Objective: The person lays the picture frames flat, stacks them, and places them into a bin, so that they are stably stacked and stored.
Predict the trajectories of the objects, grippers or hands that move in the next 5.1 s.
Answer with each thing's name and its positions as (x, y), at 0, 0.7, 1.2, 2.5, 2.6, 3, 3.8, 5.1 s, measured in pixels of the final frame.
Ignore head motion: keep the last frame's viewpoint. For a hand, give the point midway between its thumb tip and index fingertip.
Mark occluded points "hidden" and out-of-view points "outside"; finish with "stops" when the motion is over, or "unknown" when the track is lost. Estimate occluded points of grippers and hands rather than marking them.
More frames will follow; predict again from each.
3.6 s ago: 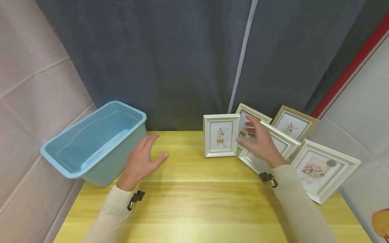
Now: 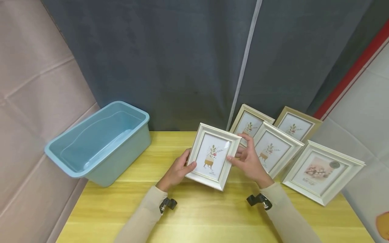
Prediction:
white picture frame with deer print: (212, 157) (216, 152) (216, 151) (216, 170) (216, 171) (215, 173) stops
left hand: (197, 156) (191, 159) (192, 158) (193, 162) (192, 163) (193, 165) (194, 168) (194, 168)
right hand: (234, 146) (240, 149) (239, 153) (236, 164) (236, 165) (235, 168) (234, 171) (275, 138)

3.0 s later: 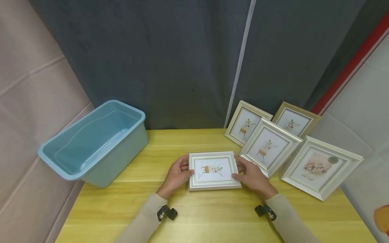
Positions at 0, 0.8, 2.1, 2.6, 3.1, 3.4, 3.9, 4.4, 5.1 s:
right hand: (234, 166) (233, 169) (273, 135) (282, 130) (276, 131) stops

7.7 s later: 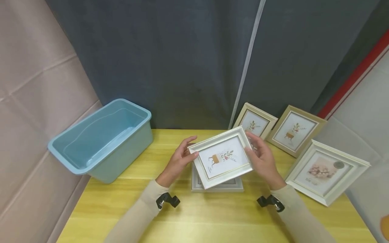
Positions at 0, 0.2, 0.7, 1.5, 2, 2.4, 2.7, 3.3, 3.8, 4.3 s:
white picture frame with deer print: (221, 157) (221, 155) (221, 157) (219, 161) (217, 167) stops
left hand: (197, 146) (194, 145) (195, 148) (194, 153) (193, 157) (193, 158) (193, 157) (194, 158) stops
right hand: (247, 140) (248, 140) (247, 145) (242, 153) (239, 160) (238, 161) (238, 161) (236, 162) (237, 162) (250, 156)

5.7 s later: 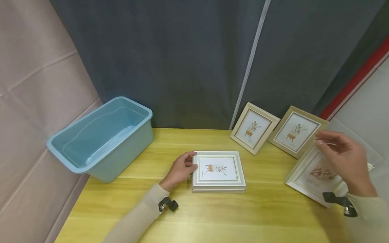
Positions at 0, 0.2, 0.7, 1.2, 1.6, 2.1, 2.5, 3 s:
white picture frame with pink flower print: (324, 173) (324, 173) (324, 173) (323, 173) (317, 171) (306, 168) (296, 161) (279, 157)
right hand: (320, 139) (326, 140) (337, 146) (340, 151) (335, 153) (329, 150) (321, 146) (306, 142)

